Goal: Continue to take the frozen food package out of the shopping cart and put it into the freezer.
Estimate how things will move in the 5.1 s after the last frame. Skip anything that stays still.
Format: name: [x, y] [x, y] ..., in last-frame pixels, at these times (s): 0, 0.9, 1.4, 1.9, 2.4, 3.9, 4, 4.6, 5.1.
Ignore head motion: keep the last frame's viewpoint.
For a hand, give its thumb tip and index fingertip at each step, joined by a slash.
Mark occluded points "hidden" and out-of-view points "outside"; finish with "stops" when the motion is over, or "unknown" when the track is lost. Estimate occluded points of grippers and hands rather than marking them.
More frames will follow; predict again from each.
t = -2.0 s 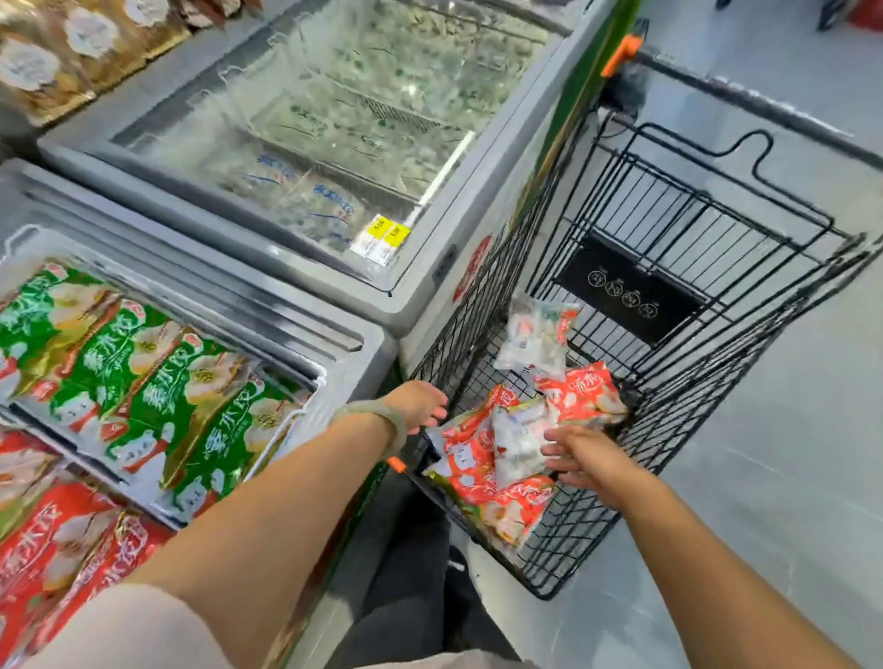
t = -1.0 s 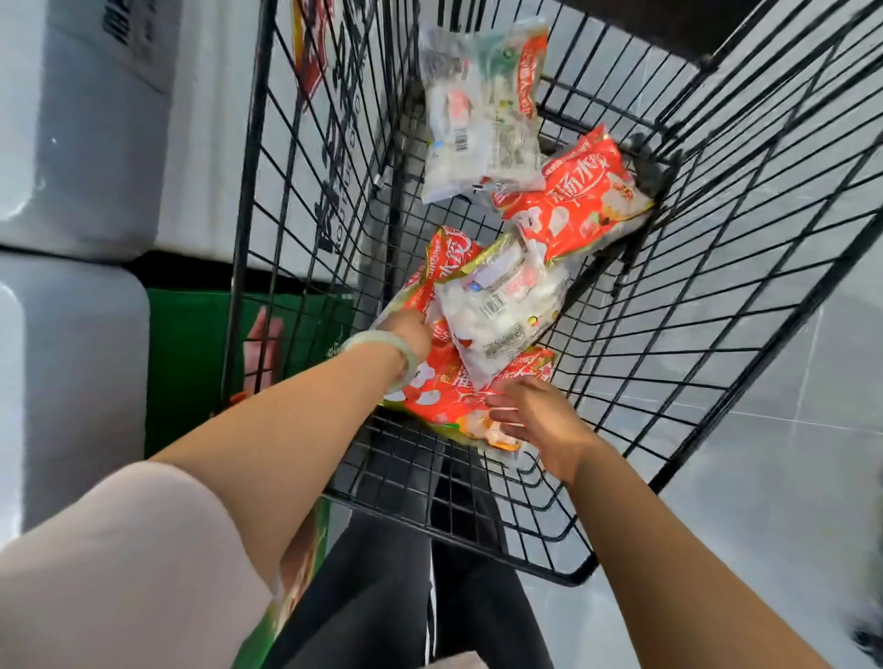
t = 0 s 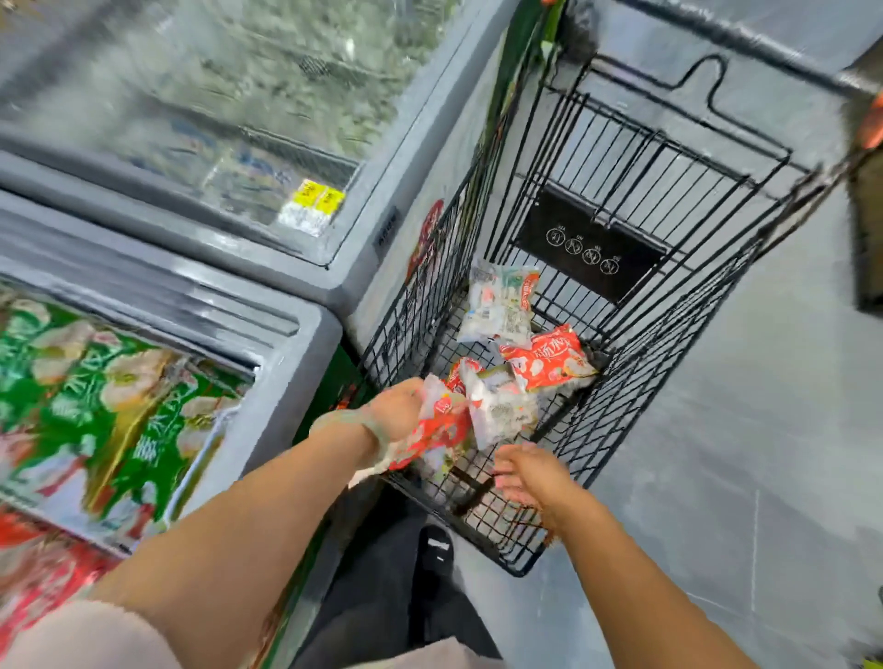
red dumpling bag: [425, 428] [125, 463] outside outside outside stops
left hand: [419, 385]/[423, 391] outside outside outside outside outside outside [138, 526]/[141, 533] [401, 419]/[413, 430]
right hand: [506, 458]/[493, 457] [255, 360]/[232, 396] outside outside outside outside outside [336, 504]/[332, 514] [529, 452]/[518, 455]

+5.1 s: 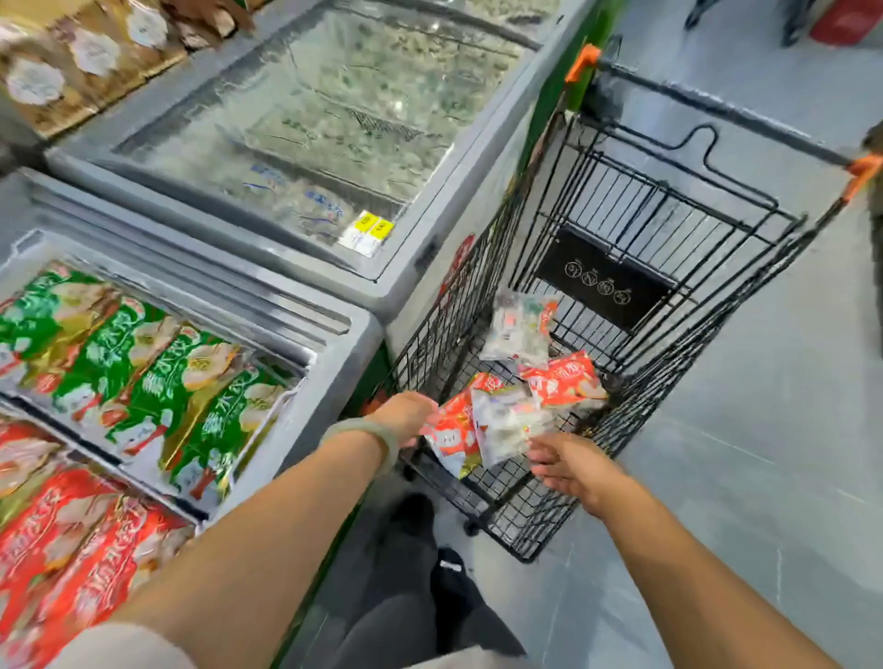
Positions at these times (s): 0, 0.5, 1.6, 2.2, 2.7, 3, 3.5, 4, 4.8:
red dumpling bag with clear back: [508, 421] [508, 421] [537, 403] [502, 396] [378, 414] [134, 450] outside outside outside
left hand: [433, 404]/[443, 412] [458, 398]/[462, 400] [540, 401]/[540, 406] [462, 379]/[459, 344] [361, 380]/[360, 366] [115, 418]/[138, 411] outside outside outside
right hand: [540, 440]/[530, 445] [526, 418]/[518, 424] [541, 433]/[548, 417] [524, 396]/[515, 394] [405, 359]/[410, 357] [219, 333]/[253, 341] outside outside outside

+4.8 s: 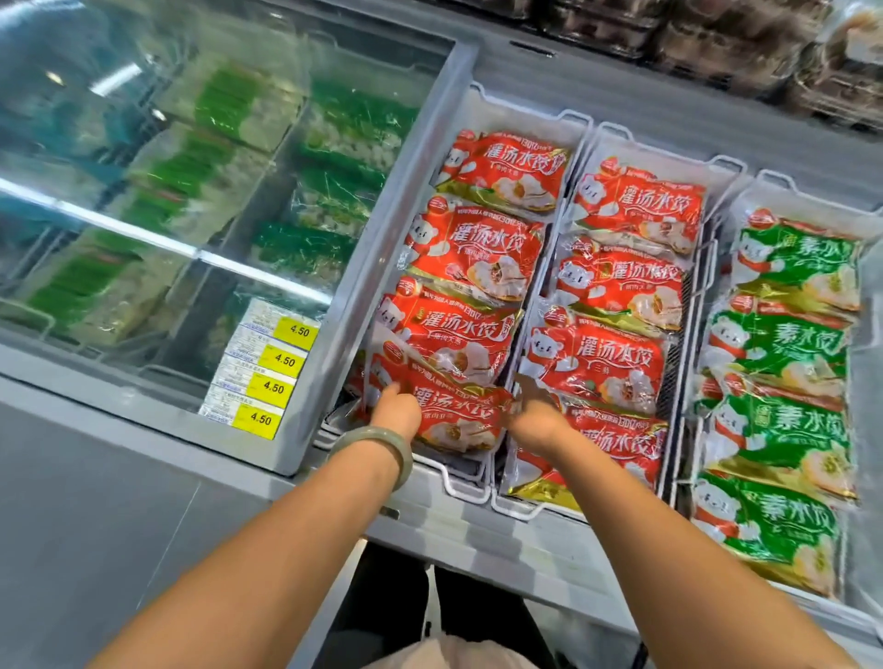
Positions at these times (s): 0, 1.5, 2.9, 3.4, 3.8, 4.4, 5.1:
red dumpling bag with clear back: [441, 407] [412, 364] stops
red dumpling bag: outside outside outside outside outside outside [778, 521]
left hand: [406, 406]/[407, 388] outside outside outside outside outside [791, 491]/[772, 510]
right hand: [499, 409]/[514, 377] outside outside outside outside outside outside

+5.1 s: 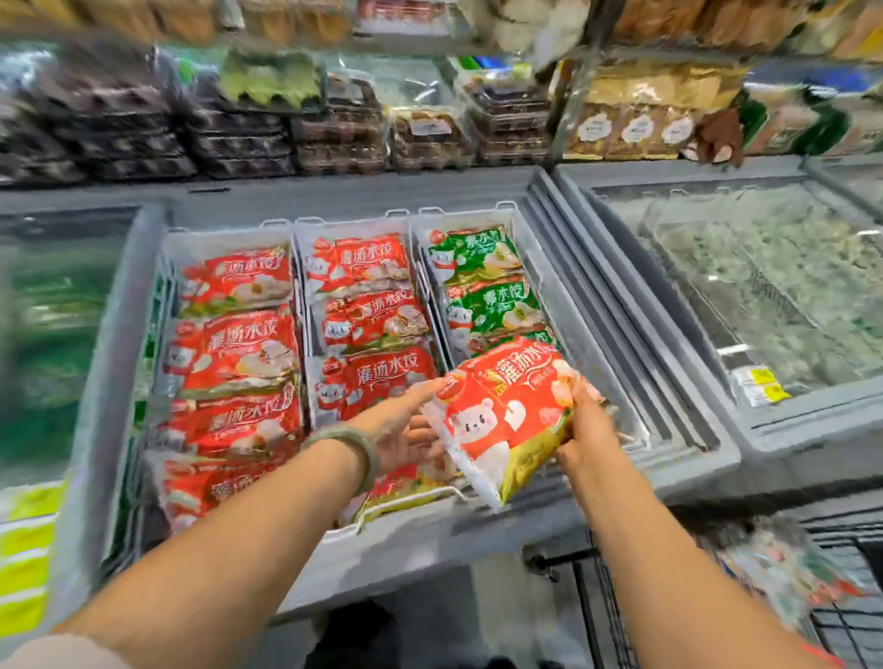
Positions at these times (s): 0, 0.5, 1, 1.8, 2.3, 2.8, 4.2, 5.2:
red dumpling bag: [504, 414] [416, 365] [375, 327] [362, 321] stops
left hand: [446, 385]/[451, 405] [353, 382]/[349, 380] [308, 326]/[310, 316] [320, 324]/[320, 326] [398, 330]/[404, 330] [597, 405]/[608, 412] [765, 616]/[751, 618] [792, 659]/[799, 660]
right hand: [561, 379]/[546, 382] [451, 342]/[457, 333] [411, 305]/[420, 308] [448, 329]/[441, 333] [539, 396]/[532, 397] [742, 587]/[731, 582] outside outside

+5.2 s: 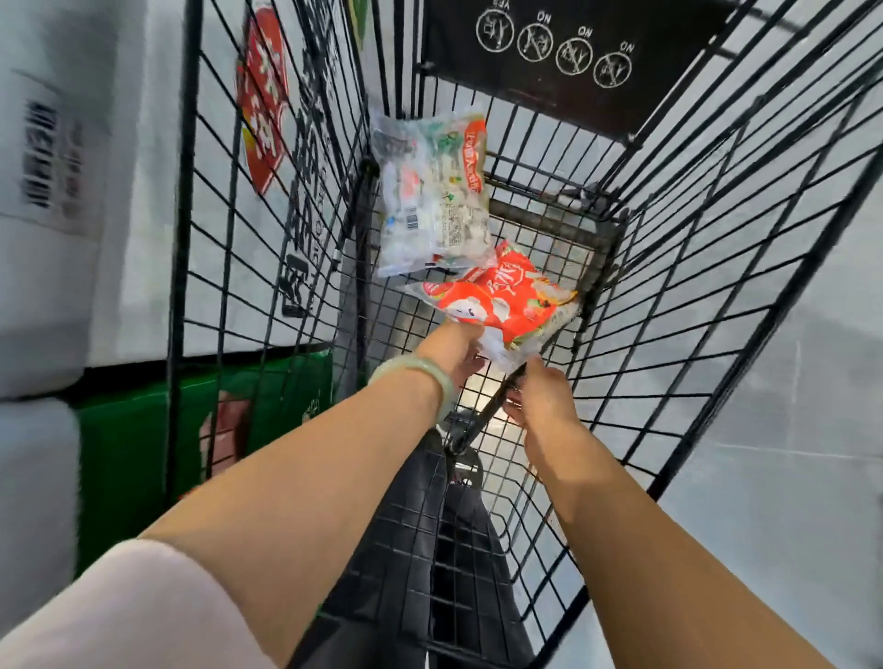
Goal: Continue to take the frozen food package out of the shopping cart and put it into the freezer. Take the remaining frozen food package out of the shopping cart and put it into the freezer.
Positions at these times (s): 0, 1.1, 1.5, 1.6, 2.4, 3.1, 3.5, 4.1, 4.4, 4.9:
red dumpling bag: [497, 303] outside outside outside outside outside outside stops
right hand: [527, 359]/[508, 375] [162, 621]/outside outside unknown

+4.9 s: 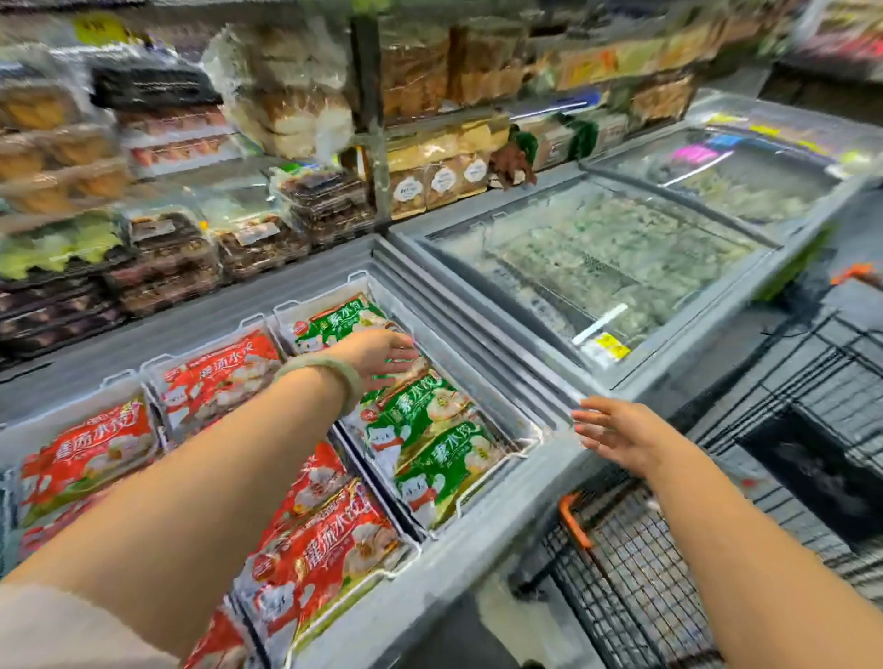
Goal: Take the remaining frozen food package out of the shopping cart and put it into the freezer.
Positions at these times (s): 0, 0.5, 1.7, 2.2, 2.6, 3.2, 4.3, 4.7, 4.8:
green dumpling bag with clear back: [716, 490] [716, 490] [716, 490] [708, 491] [734, 475] [758, 464] [454, 402] [397, 390] [386, 374]
left hand: [411, 342]/[420, 348] [645, 358]/[657, 365] [681, 495]/[680, 489] [671, 523]/[694, 491] [689, 497]/[714, 470] [743, 450]/[756, 455] [400, 415]/[408, 415] [352, 400]/[360, 407] [340, 389]/[341, 401]
right hand: [586, 403]/[580, 402] [812, 438]/[791, 439] [759, 554]/[755, 544] [712, 536]/[712, 538] [733, 496]/[731, 493] [820, 494]/[776, 495] [507, 375]/[498, 386] [443, 365]/[444, 363] [433, 351]/[432, 349]

